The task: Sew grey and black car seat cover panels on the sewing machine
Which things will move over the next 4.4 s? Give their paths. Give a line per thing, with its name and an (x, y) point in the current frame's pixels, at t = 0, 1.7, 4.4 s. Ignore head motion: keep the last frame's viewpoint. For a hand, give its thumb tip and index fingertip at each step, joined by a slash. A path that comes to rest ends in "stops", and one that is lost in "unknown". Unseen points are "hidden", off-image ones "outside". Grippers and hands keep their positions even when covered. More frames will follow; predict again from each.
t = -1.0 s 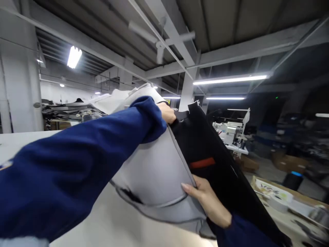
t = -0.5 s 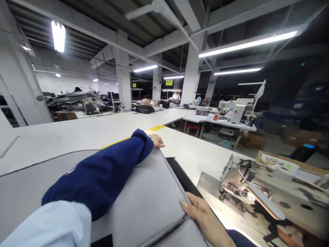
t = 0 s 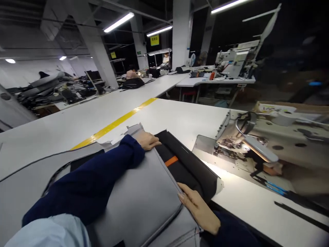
grey and black car seat cover: (123, 196) (152, 172) (154, 174)
large black scissors: hidden outside (235, 222)
left hand: (160, 143)/(153, 145) (209, 180)/(207, 180) (215, 161)/(204, 159)
right hand: (180, 193)/(174, 187) outside/(249, 244) (235, 238)/(232, 205)

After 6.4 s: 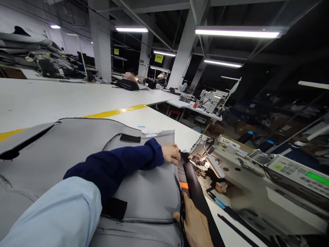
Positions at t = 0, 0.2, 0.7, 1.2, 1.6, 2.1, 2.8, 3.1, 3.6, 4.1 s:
grey and black car seat cover: (113, 182) (110, 183) (110, 182) (111, 181) (110, 182) (113, 178) (119, 176) stops
large black scissors: (182, 206) (183, 205) (182, 204) (184, 205) (181, 195) (181, 198) (178, 188) (179, 186) (179, 185) outside
left hand: (177, 166)/(174, 164) (178, 166)/(174, 164) (179, 167)/(174, 164) (180, 161)/(184, 163) (179, 159)/(183, 160) (168, 158)/(171, 157) (168, 158)/(171, 155) (168, 158)/(173, 155) (169, 158)/(179, 152) (171, 167)/(172, 164)
right hand: (177, 209)/(179, 193) (178, 210)/(182, 193) (177, 203)/(180, 189) (179, 209)/(181, 194) (176, 196)/(180, 186) (175, 204)/(180, 190) (170, 191)/(179, 183) (171, 192)/(182, 180) (173, 186)/(179, 180) outside

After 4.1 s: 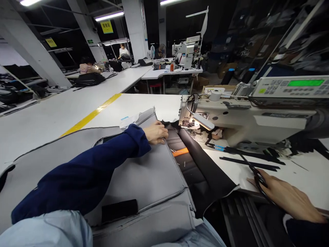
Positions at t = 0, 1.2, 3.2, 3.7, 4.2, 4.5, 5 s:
grey and black car seat cover: (116, 182) (115, 177) (72, 110) (75, 146) (79, 183) (70, 183) (112, 143)
left hand: (164, 144)/(163, 140) (167, 150)/(171, 145) unknown
right hand: (255, 182)/(256, 174) (234, 222)/(246, 236) (139, 127)/(137, 128) unknown

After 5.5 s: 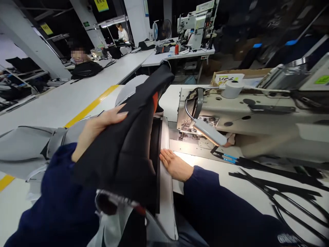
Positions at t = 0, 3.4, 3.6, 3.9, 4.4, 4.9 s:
grey and black car seat cover: (108, 148) (135, 122) (135, 122) stops
left hand: (127, 116)/(134, 102) (148, 123)/(147, 111) (149, 123)/(148, 111) (149, 123)/(148, 111) (150, 121)/(149, 110) (151, 120)/(150, 108)

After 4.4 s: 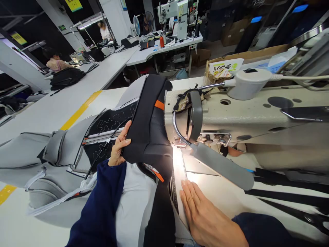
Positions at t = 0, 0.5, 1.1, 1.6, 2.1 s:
grey and black car seat cover: (111, 141) (112, 140) (112, 137) (114, 134) (115, 127)
left hand: (132, 139)/(131, 122) (133, 137)/(132, 119) (134, 132)/(134, 116) (135, 130)/(135, 114) (137, 121)/(137, 108)
right hand: (190, 215)/(180, 193) (189, 212)/(178, 190) (188, 204)/(176, 184) (187, 195)/(176, 177) (186, 182)/(175, 169)

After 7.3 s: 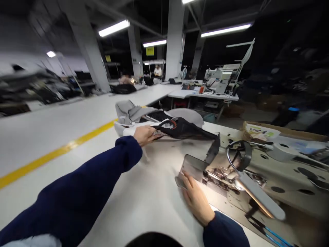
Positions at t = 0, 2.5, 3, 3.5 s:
grey and black car seat cover: (162, 125) outside (81, 209) (84, 221)
right hand: (184, 186)/(180, 173) (116, 228)/(118, 229) (167, 239)/(168, 246) outside

